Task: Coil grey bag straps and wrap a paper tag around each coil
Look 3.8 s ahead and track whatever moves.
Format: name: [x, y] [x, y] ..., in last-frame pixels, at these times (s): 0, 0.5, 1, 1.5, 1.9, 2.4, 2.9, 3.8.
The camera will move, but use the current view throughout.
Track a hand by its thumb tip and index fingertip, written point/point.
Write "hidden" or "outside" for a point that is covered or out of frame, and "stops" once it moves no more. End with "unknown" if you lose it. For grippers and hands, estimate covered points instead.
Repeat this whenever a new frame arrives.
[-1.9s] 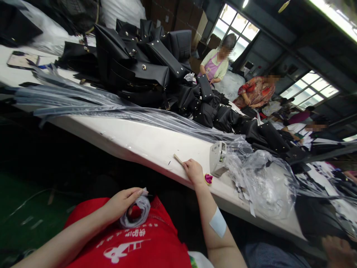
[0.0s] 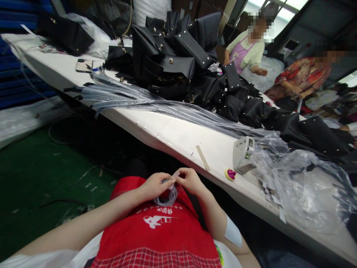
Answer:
grey plastic-wrapped bag strap: [166, 195] [166, 193] [169, 190] [165, 183] [169, 187] [182, 184] [183, 184] [174, 174]
paper tag strip: [173, 181] [171, 177] [172, 182] [167, 182] [174, 179] [183, 181] [184, 181] [176, 173]
left hand: [175, 179]/[173, 187] [170, 177]/[171, 184] [173, 183]/[171, 178] [173, 190]/[172, 187] [176, 177]/[177, 175] [184, 179]/[183, 177] [186, 179]/[186, 177] [178, 175]/[178, 171]
right hand: [173, 176]/[175, 180] [171, 174]/[169, 176] [173, 181]/[171, 179] [172, 184]/[169, 184] [183, 182]/[179, 178] [256, 157]/[251, 161] [253, 169]/[247, 172] [177, 181]/[175, 185]

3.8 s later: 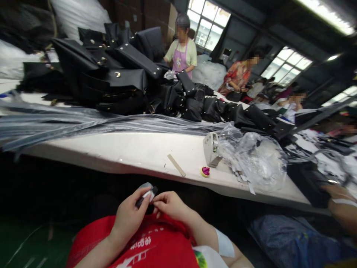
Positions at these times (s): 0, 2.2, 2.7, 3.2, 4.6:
grey plastic-wrapped bag strap: hidden hidden [151, 142] [163, 173] [159, 192]
left hand: [150, 197]/[150, 191] [116, 125]/[111, 117] [126, 166]/[131, 165] [134, 177]/[143, 175] unknown

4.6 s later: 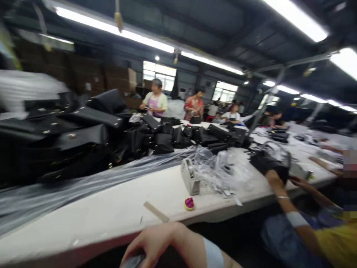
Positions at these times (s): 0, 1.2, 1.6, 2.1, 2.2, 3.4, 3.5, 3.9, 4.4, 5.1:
grey plastic-wrapped bag strap: [133, 262] hidden hidden outside outside outside outside outside [67, 254] outside

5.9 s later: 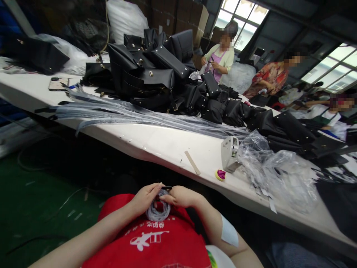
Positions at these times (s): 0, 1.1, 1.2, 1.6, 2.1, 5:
grey plastic-wrapped bag strap: [158, 206] [160, 197] [160, 196] [156, 210] [162, 211] hidden
paper tag strip: [192, 162] [172, 171] [165, 200] [159, 199] [166, 197] hidden
right hand: [160, 200]/[171, 205] [181, 175]/[181, 178] [175, 196]/[177, 198] [160, 202]/[166, 203] [167, 188]/[170, 191] [239, 165]/[236, 170]

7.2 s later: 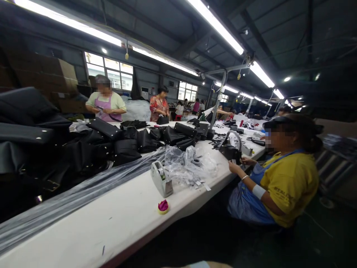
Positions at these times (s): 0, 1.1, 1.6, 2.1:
grey plastic-wrapped bag strap: hidden hidden outside [122, 260]

